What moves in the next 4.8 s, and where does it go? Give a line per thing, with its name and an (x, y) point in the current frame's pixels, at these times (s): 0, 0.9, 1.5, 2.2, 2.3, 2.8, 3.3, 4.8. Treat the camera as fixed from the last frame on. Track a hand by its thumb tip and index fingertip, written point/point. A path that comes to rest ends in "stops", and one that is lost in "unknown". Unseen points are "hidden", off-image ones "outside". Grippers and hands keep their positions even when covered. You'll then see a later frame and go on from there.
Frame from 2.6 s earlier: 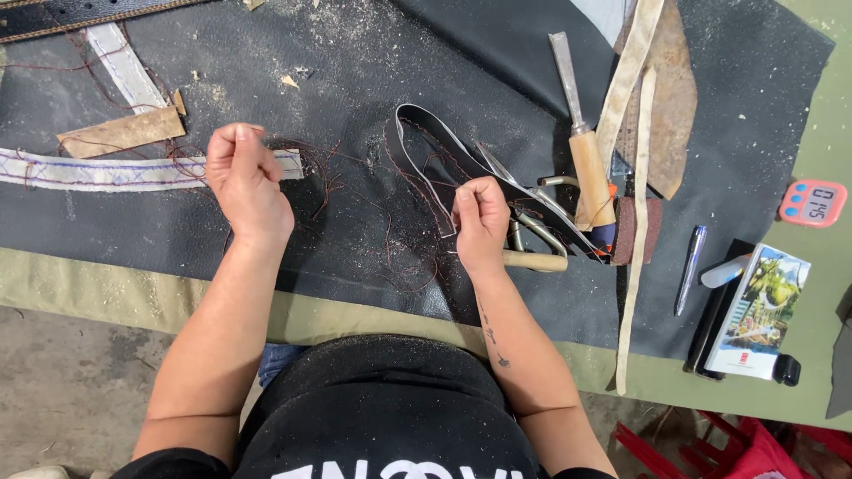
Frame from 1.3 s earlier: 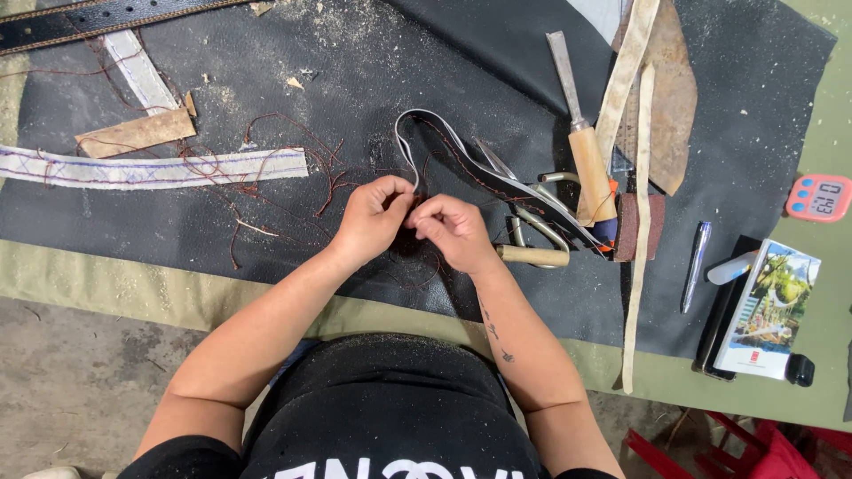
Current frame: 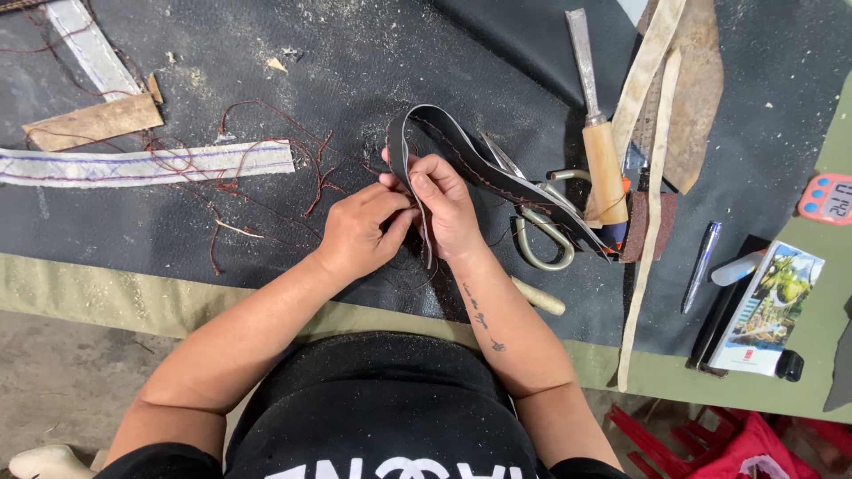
black leather strap with red stitching: (466, 153) (466, 159) (462, 150) (458, 153) (453, 153) (448, 140) (447, 133) (451, 139)
wooden-handled awl: (530, 291) (530, 291) (530, 291) (530, 291) (530, 291) (511, 305) (516, 271) (427, 227)
reddish-brown sewing thread: (411, 210) (403, 206) (400, 194) (414, 207) (419, 227) (395, 259) stops
left hand: (409, 208)/(411, 207) (390, 187)/(395, 200) (366, 165)/(366, 159) (388, 185)/(390, 185) (389, 186)/(394, 185) (369, 179)/(382, 176) (371, 173)/(364, 199) (365, 178)/(379, 164)
right hand: (412, 173)/(412, 181) (408, 206)/(414, 204) (422, 198)/(429, 197) (438, 215)/(439, 218) (442, 241)/(443, 249) (498, 315)/(526, 280) (514, 283)/(519, 272) (429, 236)/(428, 208)

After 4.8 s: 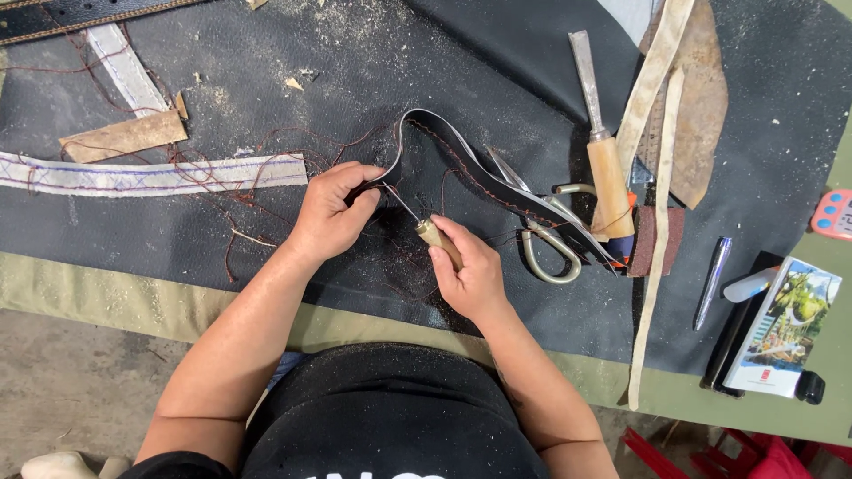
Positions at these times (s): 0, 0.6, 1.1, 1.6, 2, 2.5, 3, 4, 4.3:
wooden-handled awl: (431, 236) (425, 229) (407, 232) (407, 227) (413, 224) stops
left hand: (374, 190)/(388, 177) (381, 183)/(385, 177) (371, 185)/(374, 182) (372, 182)/(377, 178) (352, 170)/(366, 164) (367, 178)/(366, 167) (360, 182)/(365, 187) (363, 192)/(365, 202) (365, 189)/(368, 192)
right hand: (435, 246)/(434, 219) (430, 246)/(424, 215) (412, 254)/(408, 218) (409, 244)/(406, 210) (408, 240)/(411, 210) (414, 235)/(419, 207) (409, 236)/(421, 209) stops

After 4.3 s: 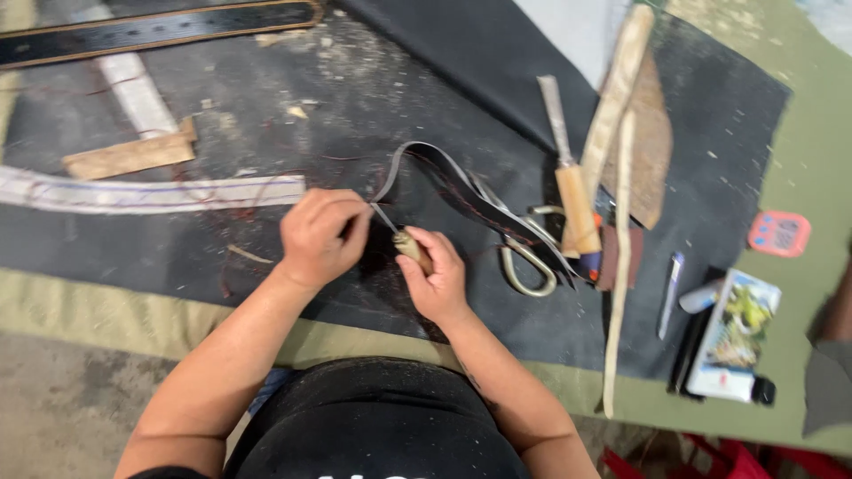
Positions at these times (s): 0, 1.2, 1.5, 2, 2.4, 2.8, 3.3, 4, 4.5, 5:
wooden-handled awl: (406, 245) (405, 249) (404, 252) (403, 252) (405, 254) (403, 254) (405, 256) (407, 250) (400, 255) (399, 261)
left hand: (364, 205)/(367, 208) (367, 209)/(377, 213) (368, 209)/(378, 212) (366, 211)/(370, 214) (367, 213)/(360, 205) (366, 209)/(366, 217) (372, 211)/(369, 222) (383, 222)/(377, 212) (369, 219)/(374, 218) (364, 213)/(371, 215)
right hand: (402, 254)/(409, 226) (405, 260)/(403, 234) (410, 262)/(398, 238) (398, 264)/(401, 235) (399, 266)/(407, 237) (403, 263)/(397, 236) (403, 265)/(396, 237) (399, 259)/(404, 235) (393, 263)/(390, 232) (393, 269)/(391, 240)

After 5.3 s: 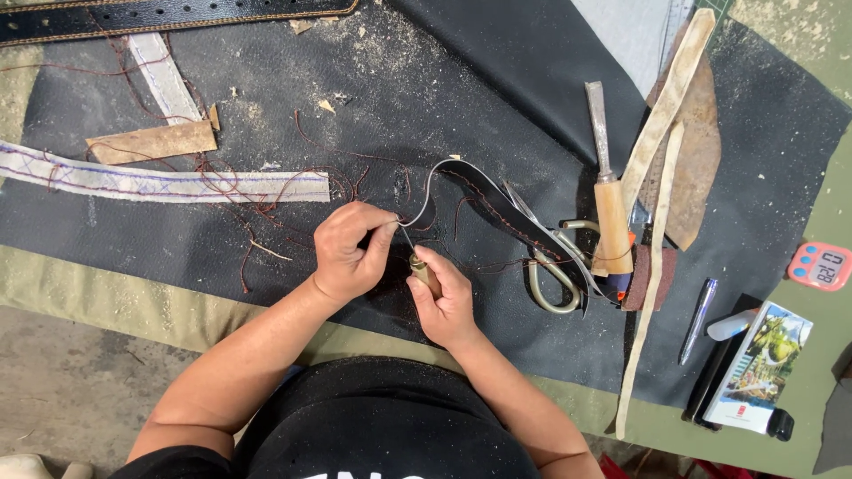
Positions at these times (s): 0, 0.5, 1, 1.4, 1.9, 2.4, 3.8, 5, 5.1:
black leather strap with red stitching: (481, 184) (476, 176) (457, 187) (462, 192) (469, 189) (472, 193) (484, 202) stops
wooden-handled awl: (421, 267) (422, 264) (467, 282) (471, 269) (438, 287) stops
reddish-brown sewing thread: (402, 290) (402, 290) (402, 290) (402, 290) (411, 227) (410, 227) (433, 239) (424, 247) (424, 251)
left hand: (390, 219)/(398, 223) (386, 207)/(389, 213) (369, 186)/(371, 189) (377, 196)/(376, 184) (390, 208)/(406, 214) (402, 209)/(406, 210) (414, 229)/(416, 229) (409, 233)/(409, 240) (410, 235)/(408, 239)
right hand: (414, 278)/(416, 247) (414, 275)/(415, 244) (467, 298)/(476, 261) (465, 281)/(478, 258) (418, 228)/(417, 221) (418, 235)/(416, 238) (431, 243)/(436, 232) (425, 239)/(422, 240) (424, 241)/(424, 241)

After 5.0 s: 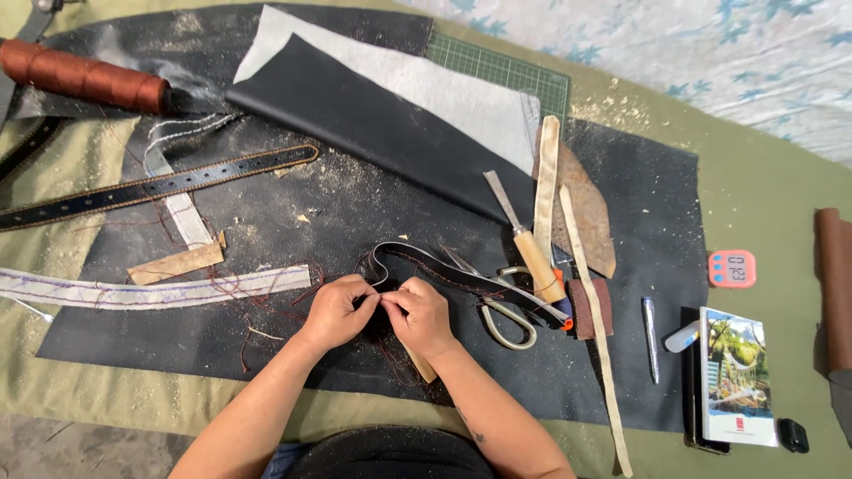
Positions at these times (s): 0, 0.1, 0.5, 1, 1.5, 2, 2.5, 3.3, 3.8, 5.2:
black leather strap with red stitching: (426, 262) (425, 262) (422, 262) (421, 257) (419, 254) (412, 250) (418, 250) (416, 250) (424, 258) (424, 259)
reddish-brown sewing thread: (381, 295) (381, 297) (385, 313) (486, 313) (381, 286) (374, 292) (389, 294) (382, 294) (371, 292) (395, 299)
left hand: (374, 296)/(375, 302) (375, 298)/(375, 302) (369, 291)/(372, 299) (369, 283)/(370, 288) (374, 288)/(377, 291) (361, 272)/(362, 271) (358, 276)/(367, 268) (345, 268)/(351, 259) (291, 251)/(296, 238) (380, 296)/(378, 294)
right hand: (386, 297)/(383, 298) (385, 298)/(385, 298) (416, 350)/(430, 359) (607, 334)/(599, 334) (383, 294)/(381, 267) (384, 299)/(385, 286) (407, 288)/(403, 283) (398, 293)/(403, 281) (431, 292)/(448, 317) (413, 291)/(427, 315)

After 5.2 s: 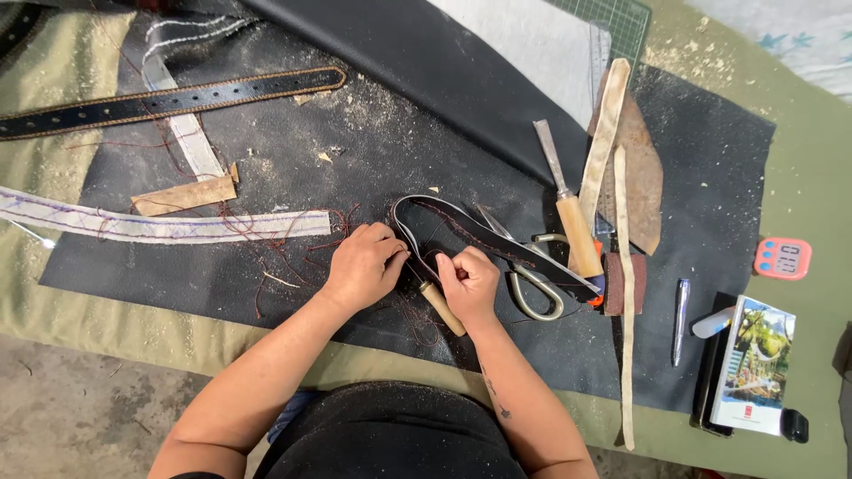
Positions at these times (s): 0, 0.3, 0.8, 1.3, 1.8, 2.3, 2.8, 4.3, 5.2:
black leather strap with red stitching: (455, 220) (457, 221) (457, 222) (457, 218) (455, 221) (463, 233) (467, 231) (478, 239) (458, 219)
reddish-brown sewing thread: (419, 259) (418, 258) (419, 270) (388, 256) (412, 272) (418, 280) (436, 273) (439, 285) (424, 289)
left hand: (404, 255)/(402, 253) (387, 234)/(397, 236) (392, 239)/(406, 257) (307, 190)/(328, 215) (341, 216)/(347, 201) (342, 229)/(355, 211) (352, 214)/(358, 221) (430, 287)/(422, 258) (353, 250)/(357, 245)
right hand: (441, 254)/(453, 282) (440, 256)/(452, 283) (437, 263)/(445, 284) (451, 278)/(462, 308) (448, 279)/(460, 306) (451, 287)/(461, 311) (469, 276)/(472, 298) (455, 284)/(462, 305) (486, 311)/(488, 327)

